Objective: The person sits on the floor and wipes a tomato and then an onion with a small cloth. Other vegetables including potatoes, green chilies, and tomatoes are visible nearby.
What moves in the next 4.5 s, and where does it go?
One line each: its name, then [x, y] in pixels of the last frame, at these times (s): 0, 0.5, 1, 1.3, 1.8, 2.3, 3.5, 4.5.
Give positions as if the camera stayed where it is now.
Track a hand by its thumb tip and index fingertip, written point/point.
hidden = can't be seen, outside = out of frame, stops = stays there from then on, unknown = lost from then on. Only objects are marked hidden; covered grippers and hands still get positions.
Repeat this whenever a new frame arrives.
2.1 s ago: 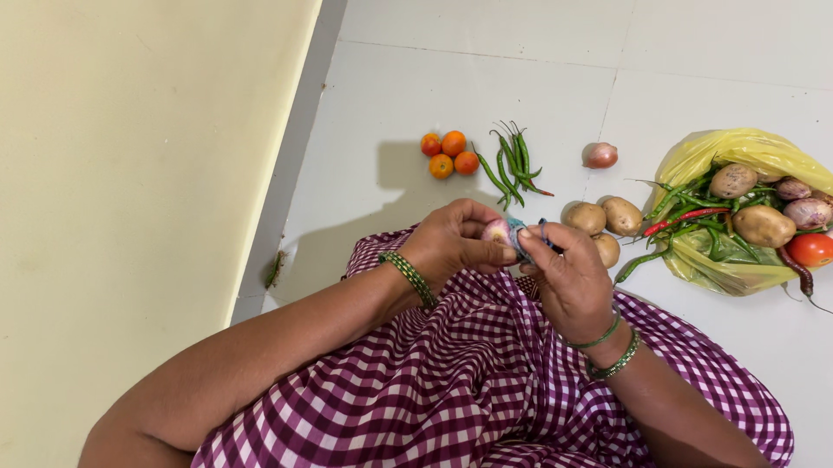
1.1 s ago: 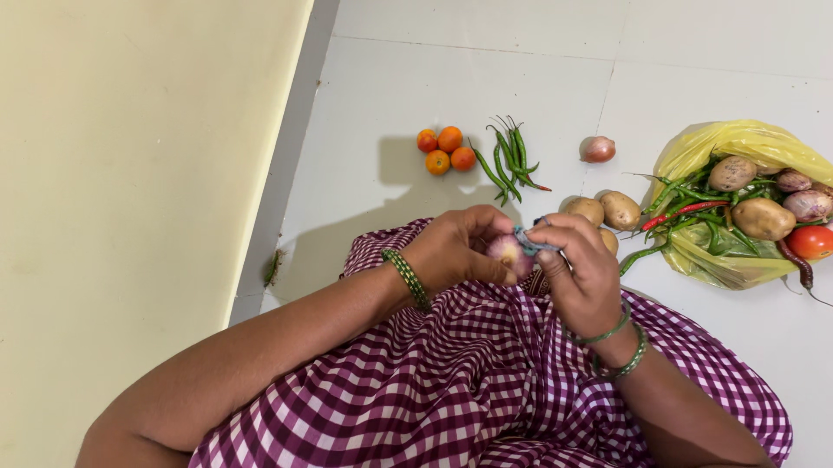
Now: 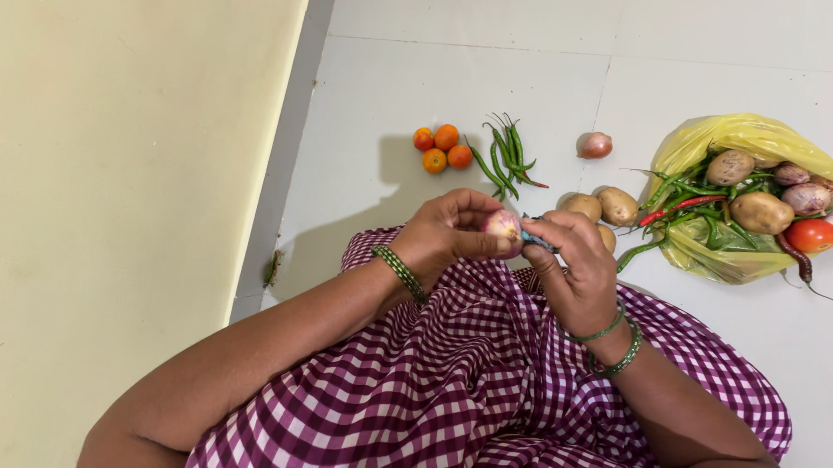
purple onion: [502, 231] [508, 250] [503, 248] [498, 249] [502, 249] [501, 226] [512, 245] [506, 218]
small blue cloth: [532, 238] [535, 244] [532, 251] [524, 251] [527, 254] [525, 238] [548, 241] [534, 238]
left hand: [505, 242]/[503, 212] [509, 265]/[521, 235] [506, 264]/[512, 235] [507, 266]/[512, 234] [512, 272]/[514, 241] [506, 240]/[506, 215] [516, 258]/[517, 233] [506, 233]/[504, 204]
right hand: [529, 247]/[529, 223] [536, 244]/[531, 231] [534, 250]/[531, 238] [525, 254]/[524, 242] [528, 254]/[529, 243] [517, 256]/[528, 247] [544, 237]/[546, 227] [531, 245]/[540, 231]

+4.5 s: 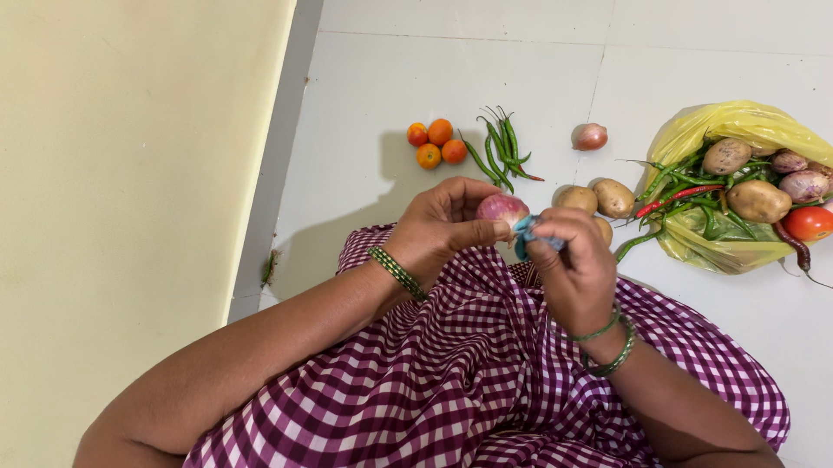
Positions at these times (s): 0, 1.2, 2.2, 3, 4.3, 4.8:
purple onion: [502, 214] [501, 232] [498, 222] [507, 221] [496, 238] [496, 241]
left hand: [503, 229]/[501, 200] [500, 241]/[504, 217] [499, 231]/[498, 207] [503, 240]/[510, 196] [499, 261]/[511, 223] [501, 263]/[512, 222]
right hand: [528, 241]/[537, 227] [526, 248]/[517, 233] [514, 254]/[516, 241] [540, 225]/[532, 211] [518, 253]/[521, 247] [522, 248]/[524, 242]

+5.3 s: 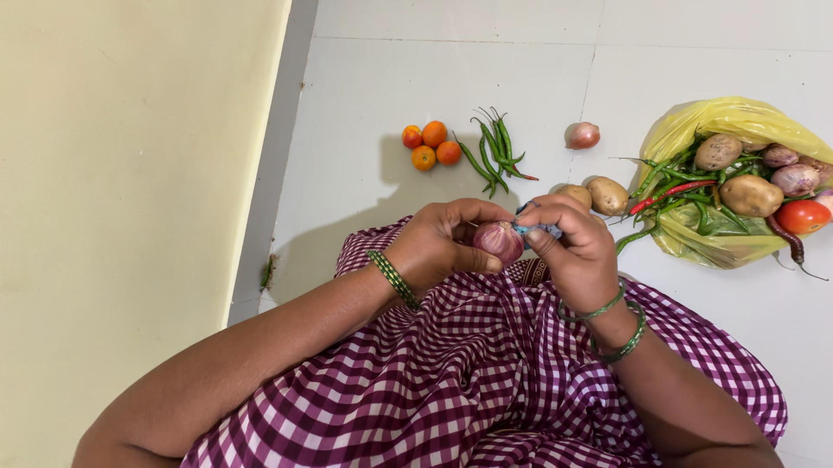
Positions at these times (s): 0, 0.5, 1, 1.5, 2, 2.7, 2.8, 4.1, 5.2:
small blue cloth: [535, 231] [510, 247] [532, 237] [528, 236] [529, 234] [526, 237] [509, 242] [531, 236] [535, 235]
left hand: [494, 266]/[508, 225] [491, 262]/[505, 222] [491, 264]/[502, 221] [490, 267]/[504, 228] [494, 248]/[500, 206] [485, 253]/[495, 211] [485, 254]/[494, 214] [488, 267]/[502, 227] [483, 246]/[495, 207]
right hand: [525, 231]/[523, 221] [506, 262]/[510, 253] [522, 239]/[523, 229] [523, 237]/[524, 227] [527, 234]/[525, 220] [519, 237]/[521, 223] [505, 255]/[510, 244] [528, 233]/[525, 227] [527, 233]/[528, 223]

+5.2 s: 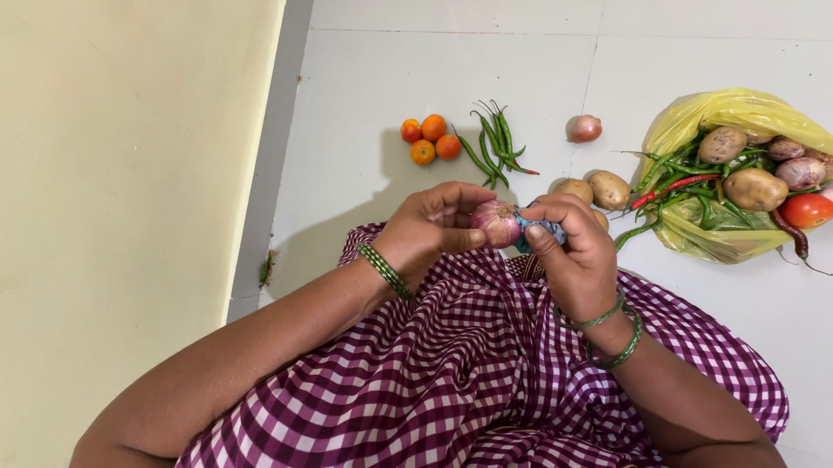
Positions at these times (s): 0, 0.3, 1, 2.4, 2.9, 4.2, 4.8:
purple onion: [496, 224] [494, 224] [492, 235] [487, 237] [493, 245] [485, 239] [482, 241]
small blue cloth: [535, 230] [528, 231] [524, 238] [516, 245] [524, 238] [511, 243] [501, 220]
left hand: [482, 241]/[495, 202] [492, 247]/[499, 203] [488, 254]/[497, 212] [485, 253]/[493, 215] [486, 264]/[500, 225] [482, 256]/[494, 221] [484, 257]/[494, 224]
right hand: [528, 228]/[528, 217] [521, 230]/[524, 218] [519, 235]/[519, 224] [513, 242]/[516, 232] [523, 234]/[520, 224] [508, 241]/[511, 233] [509, 258]/[507, 211]

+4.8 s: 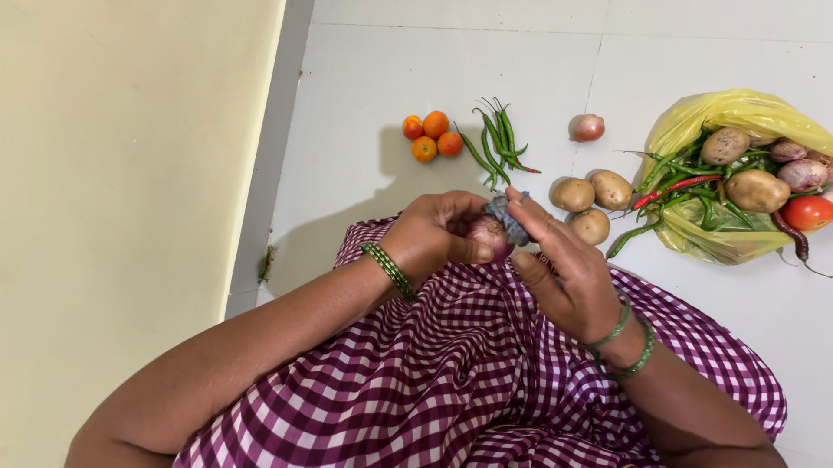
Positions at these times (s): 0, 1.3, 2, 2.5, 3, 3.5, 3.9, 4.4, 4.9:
small blue cloth: [509, 217] [531, 238] [527, 229] [521, 239] [528, 232] [530, 233] [527, 233] [535, 227] [508, 240]
left hand: [490, 254]/[500, 221] [487, 253]/[495, 216] [486, 257]/[497, 221] [486, 261]/[497, 225] [486, 243]/[494, 203] [490, 263]/[506, 225] [487, 241]/[495, 203] [492, 260]/[507, 221] [488, 252]/[499, 216]
right hand: [516, 255]/[515, 208] [520, 240]/[516, 220] [525, 229]/[521, 214] [512, 246]/[520, 227] [520, 233]/[527, 218] [525, 230]/[525, 219] [518, 233]/[527, 218] [533, 223]/[531, 216] [506, 249]/[518, 233]

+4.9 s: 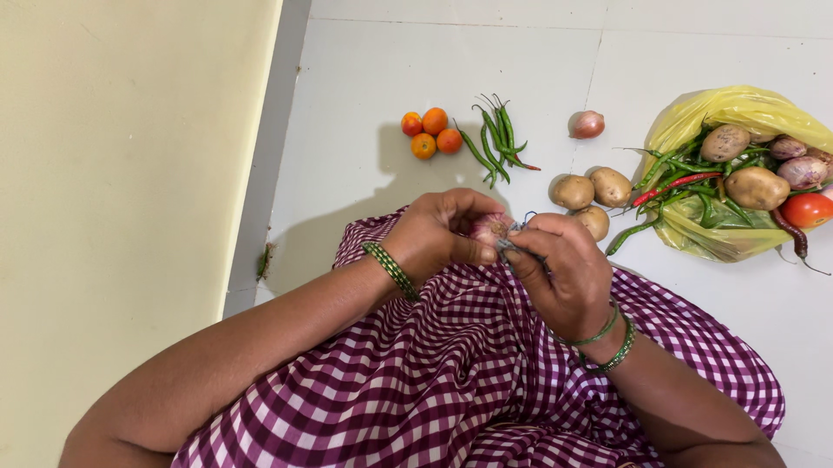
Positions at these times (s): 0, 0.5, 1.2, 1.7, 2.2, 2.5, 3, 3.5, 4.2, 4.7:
small blue cloth: [512, 241] [531, 230] [530, 229] [524, 238] [523, 232] [527, 235] [529, 227] [529, 236] [517, 237] [527, 227]
left hand: [491, 253]/[502, 217] [490, 242]/[498, 204] [488, 248]/[502, 203] [491, 259]/[500, 214] [484, 254]/[495, 211] [487, 262]/[504, 222] [491, 234]/[495, 197] [495, 272]/[509, 218] [490, 268]/[500, 215] [490, 270]/[503, 211]
right hand: [509, 249]/[521, 234] [529, 224]/[530, 216] [535, 216]/[528, 204] [517, 233]/[524, 221] [523, 224]/[518, 217] [522, 230]/[526, 221] [534, 218]/[528, 207] [518, 228]/[522, 218] [507, 239]/[517, 226] [523, 220]/[520, 214]

